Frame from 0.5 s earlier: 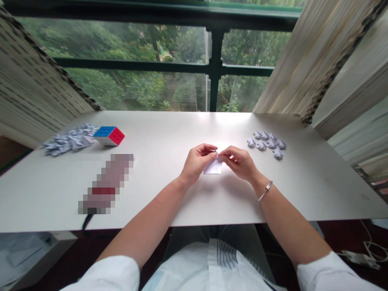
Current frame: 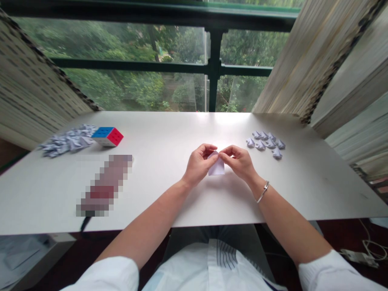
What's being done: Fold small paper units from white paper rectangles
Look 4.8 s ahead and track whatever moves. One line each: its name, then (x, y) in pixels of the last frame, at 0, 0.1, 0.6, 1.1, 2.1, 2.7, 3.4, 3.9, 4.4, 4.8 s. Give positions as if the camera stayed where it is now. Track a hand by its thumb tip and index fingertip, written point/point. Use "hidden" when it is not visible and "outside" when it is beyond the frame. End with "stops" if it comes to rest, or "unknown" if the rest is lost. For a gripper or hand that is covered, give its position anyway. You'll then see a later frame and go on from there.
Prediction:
left hand: (221, 156)/(216, 150) (220, 156)/(216, 151) (219, 155)/(214, 150) (220, 154)/(214, 147) (223, 158)/(218, 154) (223, 157)/(217, 153) (223, 159)/(217, 152) (221, 158)/(219, 154) (221, 160)/(220, 158) (219, 154)/(217, 156)
right hand: (219, 154)/(221, 156) (219, 155)/(220, 157) (220, 153)/(221, 157) (222, 155)/(221, 154) (225, 155)/(224, 158) (223, 154)/(223, 158) (226, 149)/(225, 155) (225, 150)/(225, 155) (222, 153)/(223, 159) (220, 155)/(220, 160)

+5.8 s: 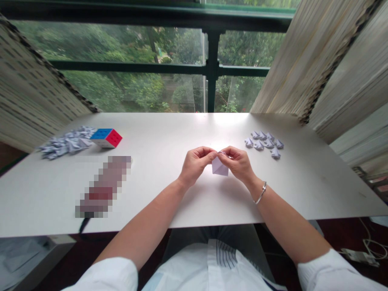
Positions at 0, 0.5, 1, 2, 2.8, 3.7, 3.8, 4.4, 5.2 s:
small white folded paper: (219, 165) (218, 165) (218, 164) (217, 162) (217, 167) (213, 157) (216, 157) (210, 153) (217, 160)
left hand: (218, 154)/(216, 155) (216, 154)/(215, 153) (216, 155)/(214, 149) (215, 160)/(217, 158) (220, 158)/(218, 157) (213, 149)/(209, 147) (215, 151)/(210, 149) (212, 148)/(210, 145) (217, 154)/(216, 151)

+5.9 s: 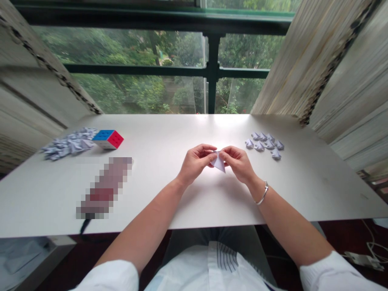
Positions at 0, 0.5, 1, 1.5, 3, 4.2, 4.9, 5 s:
small white folded paper: (219, 162) (218, 157) (217, 156) (214, 153) (214, 152) (218, 151) (214, 150) (213, 150)
left hand: (218, 156)/(216, 150) (220, 160)/(216, 150) (218, 158)/(213, 149) (215, 156)/(212, 151) (220, 157)/(216, 153) (219, 157)/(216, 159) stops

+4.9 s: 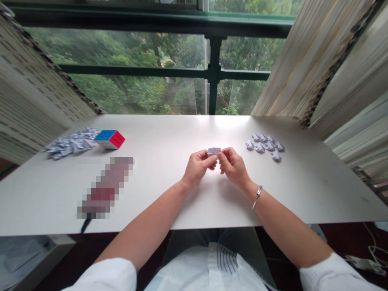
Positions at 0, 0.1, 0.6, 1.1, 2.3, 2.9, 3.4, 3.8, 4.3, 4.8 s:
small white folded paper: (215, 151) (214, 151) (215, 152) (210, 163) (215, 154) (219, 155) (216, 153) (215, 156) (216, 157) (217, 161)
left hand: (220, 157)/(217, 159) (220, 157)/(217, 158) (220, 158)/(220, 159) (216, 155)/(213, 157) (213, 150)/(211, 146) (216, 153)/(216, 154) (213, 149)/(209, 150) (214, 151)/(211, 153) (213, 155)/(214, 152) (216, 160)/(214, 157)
right hand: (219, 155)/(220, 158) (217, 156)/(220, 161) (218, 155)/(221, 162) (213, 161)/(217, 166) (220, 154)/(218, 148) (223, 151)/(219, 146) (219, 155)/(221, 152) (218, 158)/(218, 155) (226, 150)/(222, 157) (221, 156)/(222, 162)

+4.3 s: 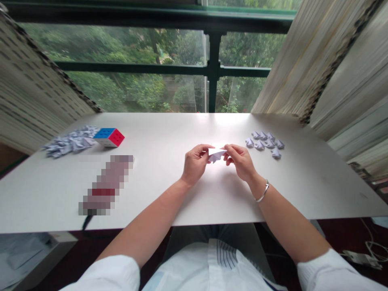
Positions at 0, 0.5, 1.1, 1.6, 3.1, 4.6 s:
left hand: (213, 152)/(213, 150) (216, 158)/(214, 154) (221, 158)/(219, 157) (218, 155)/(216, 153) (218, 153)/(215, 153) (215, 151)/(214, 149)
right hand: (225, 147)/(221, 154) (220, 153)/(221, 159) (222, 151)/(224, 157) (219, 154)/(222, 156) (219, 153)/(219, 150) (220, 154)/(217, 146)

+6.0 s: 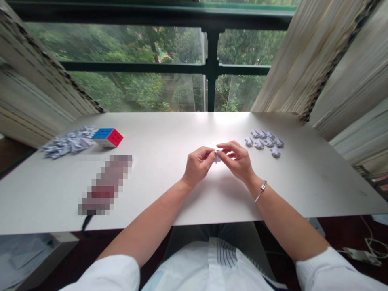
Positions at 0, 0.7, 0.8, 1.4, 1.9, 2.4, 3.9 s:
small white folded paper: (217, 155) (219, 159) (219, 158) (216, 158) (214, 156) (213, 153) (216, 146)
left hand: (216, 154)/(217, 154) (219, 155)/(218, 155) (220, 155)/(218, 154) (221, 157)/(217, 157) (220, 159)/(217, 154) (222, 156)/(215, 148) (219, 154)/(212, 145)

